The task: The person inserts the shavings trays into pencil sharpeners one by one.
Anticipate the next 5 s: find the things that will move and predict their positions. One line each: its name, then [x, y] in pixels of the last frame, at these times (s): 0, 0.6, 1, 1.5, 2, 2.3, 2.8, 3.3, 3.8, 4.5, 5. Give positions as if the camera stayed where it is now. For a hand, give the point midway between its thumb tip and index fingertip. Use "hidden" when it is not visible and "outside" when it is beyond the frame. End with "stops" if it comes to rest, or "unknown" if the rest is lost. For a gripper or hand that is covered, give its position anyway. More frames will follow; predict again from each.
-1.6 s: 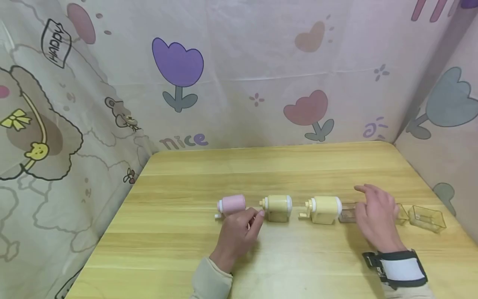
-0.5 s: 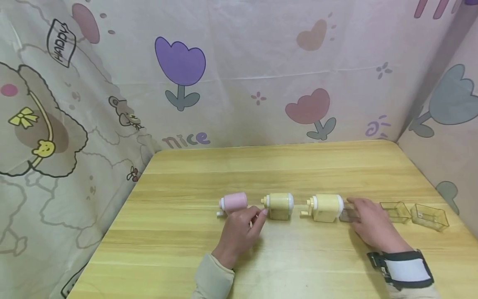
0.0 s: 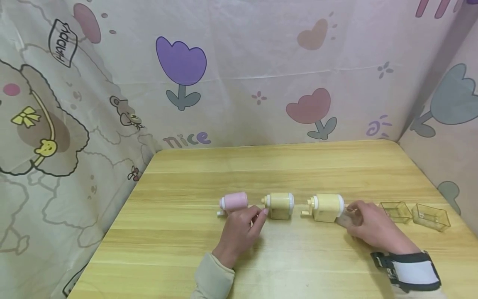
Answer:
pink pencil sharpener: [235, 203] [235, 203] [235, 203] [235, 203] [235, 203] [235, 203] [235, 203] [238, 202] [239, 205] [262, 226] [265, 226]
clear pinkish shavings tray: [348, 218] [345, 229] [341, 238] [319, 246] [312, 240] stops
left hand: [259, 220] [259, 220] [260, 220] [260, 220] [260, 220] [259, 216] [241, 198] [237, 203] [236, 208] [261, 226] [267, 227]
right hand: [346, 222] [345, 235] [343, 244] [323, 249] [313, 243] stops

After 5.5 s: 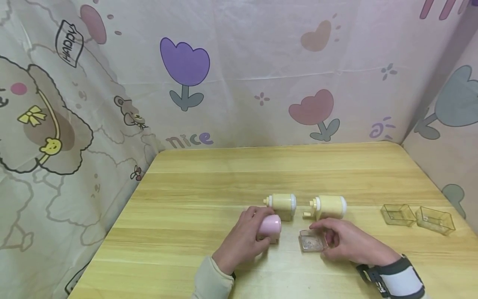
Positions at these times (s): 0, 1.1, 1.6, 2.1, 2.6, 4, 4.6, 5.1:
clear pinkish shavings tray: [312, 241] [311, 238] [309, 236] [306, 237] [301, 238] [289, 238] stops
right hand: [314, 245] [315, 242] [311, 240] [308, 241] [303, 243] [291, 242] [288, 237] [285, 237]

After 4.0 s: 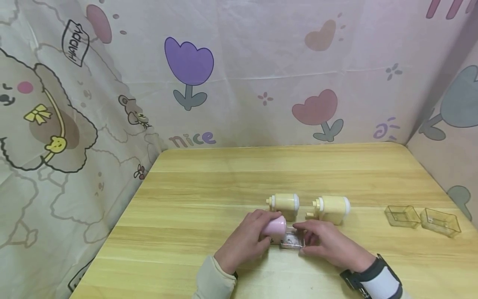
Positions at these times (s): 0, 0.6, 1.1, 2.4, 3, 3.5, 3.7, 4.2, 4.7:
pink pencil sharpener: hidden [273, 229] [274, 229] [274, 228] [274, 229] [275, 229] [275, 229] [274, 228] [259, 229]
right hand: [294, 242] [291, 237] [287, 237] [279, 238] [276, 239] [276, 238] [276, 238] [275, 237] [293, 237]

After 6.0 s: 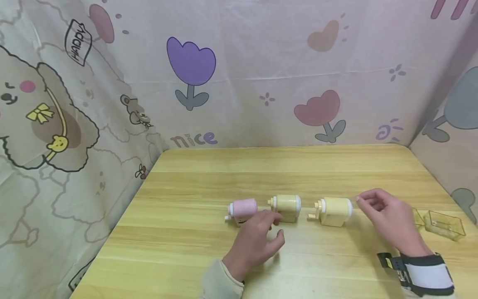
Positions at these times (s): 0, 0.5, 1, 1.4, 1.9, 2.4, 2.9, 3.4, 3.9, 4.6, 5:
clear yellow shavings tray: [417, 218] hidden hidden hidden [415, 219] [402, 217] [390, 215] [386, 215] [381, 212] [376, 215] [370, 221]
right hand: [356, 202] [375, 200] [373, 211] [377, 217] [378, 213] [384, 212] [389, 215] [394, 214] [387, 216] [379, 216] [372, 223]

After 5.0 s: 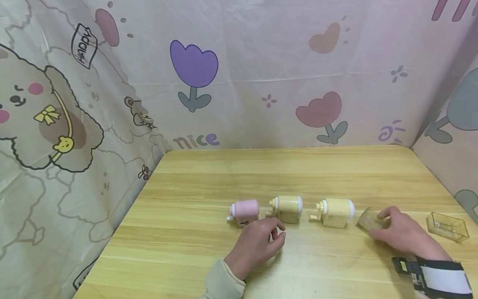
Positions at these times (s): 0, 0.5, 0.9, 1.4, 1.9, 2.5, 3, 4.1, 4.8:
yellow pencil sharpener: [288, 208] [288, 208] [288, 208] [290, 208] [290, 207] [289, 224] stops
clear yellow shavings tray: [372, 222] [366, 234] [358, 242] [345, 249] [344, 249] [344, 249] [335, 247] [317, 237] [312, 233]
left hand: [279, 235] [283, 234] [286, 230] [288, 210] [284, 205] [283, 221] [285, 225] stops
right hand: [374, 224] [368, 238] [363, 249] [350, 257] [347, 256] [347, 257] [337, 252] [318, 239] [312, 235]

